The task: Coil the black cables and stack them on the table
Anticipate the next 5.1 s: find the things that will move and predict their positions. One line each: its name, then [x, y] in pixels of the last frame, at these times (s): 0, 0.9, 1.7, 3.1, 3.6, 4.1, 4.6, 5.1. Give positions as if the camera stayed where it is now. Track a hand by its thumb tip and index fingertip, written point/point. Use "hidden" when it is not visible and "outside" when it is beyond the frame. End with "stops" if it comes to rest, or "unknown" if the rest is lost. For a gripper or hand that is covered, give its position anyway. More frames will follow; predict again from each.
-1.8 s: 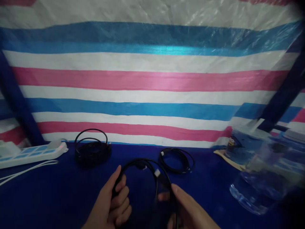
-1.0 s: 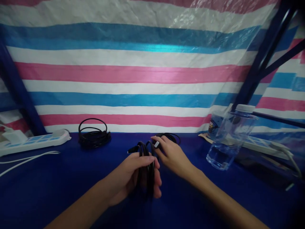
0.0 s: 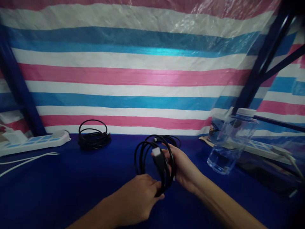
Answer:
thick black HDMI cable: [155, 163] [156, 172] [140, 165] [148, 169] [149, 164] [159, 172] [160, 162] [153, 168]
left hand: [166, 196]/[171, 201] [172, 196]/[170, 212] [147, 151]/[155, 164] [138, 145]/[147, 155] [137, 140]/[143, 153] [152, 190]/[146, 191] [147, 157]/[146, 170] [141, 154]/[144, 145]
right hand: [163, 150]/[156, 144] [155, 161]/[144, 170] [145, 190]/[152, 185] unknown

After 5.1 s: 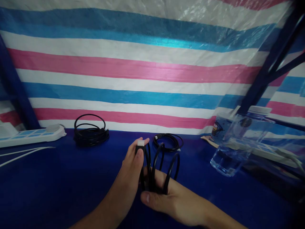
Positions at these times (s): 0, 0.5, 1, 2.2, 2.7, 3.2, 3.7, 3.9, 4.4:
thick black HDMI cable: [156, 169] [166, 165] [163, 161] [155, 153] [161, 156] [168, 161] [160, 165] [160, 161] [161, 147]
left hand: [142, 152]/[145, 143] [145, 154]/[150, 151] [149, 157]/[148, 153] [144, 149]/[136, 137] [143, 150]/[141, 138] [151, 163]/[154, 159] [144, 146]/[142, 162] [142, 145]/[140, 157] [134, 136]/[139, 142]
right hand: [141, 202]/[128, 185] [183, 144]/[179, 156] [165, 154]/[155, 153] [159, 150]/[158, 145] [164, 145]/[159, 139] [162, 144]/[159, 137] [150, 162]/[147, 165] [157, 153]/[158, 160] [176, 137]/[172, 138]

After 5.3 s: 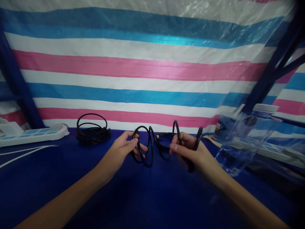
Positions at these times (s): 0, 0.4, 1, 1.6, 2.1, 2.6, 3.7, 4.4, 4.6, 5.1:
thick black HDMI cable: [164, 146] [166, 149] [163, 151] [163, 156] [168, 176] [168, 191] [158, 165] [150, 160] [151, 163] [153, 163]
left hand: [140, 138]/[138, 138] [145, 141]/[144, 141] [138, 136]/[139, 139] [146, 143]/[148, 139] [150, 170]/[157, 138] [142, 185]/[169, 177] [151, 179]/[143, 180] [142, 143]/[140, 162] [146, 147]/[142, 164] [152, 172]/[140, 180]
right hand: [168, 145]/[171, 146] [153, 167]/[156, 159] [161, 166]/[167, 169] [161, 157]/[159, 154] [163, 168]/[158, 164] outside/[170, 218] [162, 159]/[171, 168] [157, 157]/[157, 159] [154, 160]/[153, 163] [154, 164]/[156, 165]

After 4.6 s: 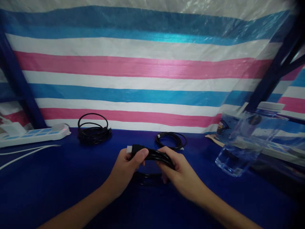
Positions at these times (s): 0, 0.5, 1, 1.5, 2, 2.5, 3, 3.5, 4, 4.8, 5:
thick black HDMI cable: [152, 163] [153, 162] [153, 166] [152, 163] [153, 168] [153, 171] [149, 167] [155, 161] [159, 176] [160, 179] [162, 175]
left hand: [146, 147]/[142, 164] [153, 172]/[141, 180] [154, 163]/[136, 177] [140, 143]/[133, 163] [145, 151]/[138, 172] [138, 143]/[145, 158] [137, 141]/[142, 140] [148, 148]/[145, 136] [165, 212]/[160, 148] [160, 202]/[164, 151] [166, 200]/[162, 152]
right hand: [155, 160]/[154, 163] [155, 164]/[157, 165] [157, 157]/[156, 151] [163, 153]/[155, 140] [165, 160]/[155, 157] [164, 146]/[158, 153] [161, 147]/[156, 146] [165, 140]/[167, 153] [159, 148]/[161, 157] [159, 159]/[152, 155] [160, 157]/[154, 155]

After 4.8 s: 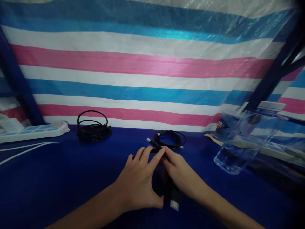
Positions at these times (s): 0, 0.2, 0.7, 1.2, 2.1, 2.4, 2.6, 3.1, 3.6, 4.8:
thick black HDMI cable: [160, 176] [161, 173] [170, 135] [170, 138] [168, 136] stops
loosely looped black HDMI cable: [93, 127] [93, 127] [93, 127] [93, 127] [88, 127] [86, 128] [78, 107] [70, 76] [153, 145] [154, 162]
left hand: [160, 198]/[164, 149] [165, 196]/[162, 150] [169, 125]/[171, 118] [166, 131]/[165, 120] unknown
right hand: [159, 156]/[152, 153] [160, 154]/[154, 152] [172, 125]/[169, 125] [173, 133]/[171, 128] [163, 167]/[155, 166] [160, 168]/[153, 166] [163, 163]/[156, 162] [163, 162]/[154, 155] [162, 160]/[153, 155] [173, 140]/[169, 142]

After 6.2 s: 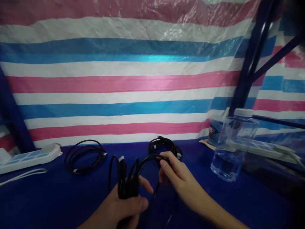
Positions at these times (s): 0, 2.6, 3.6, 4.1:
loosely looped black HDMI cable: [138, 184] [156, 205] [132, 174] [141, 188]
left hand: [150, 199]/[152, 194] [152, 206]/[148, 209] [110, 146]/[109, 166] [139, 172]/[138, 197]

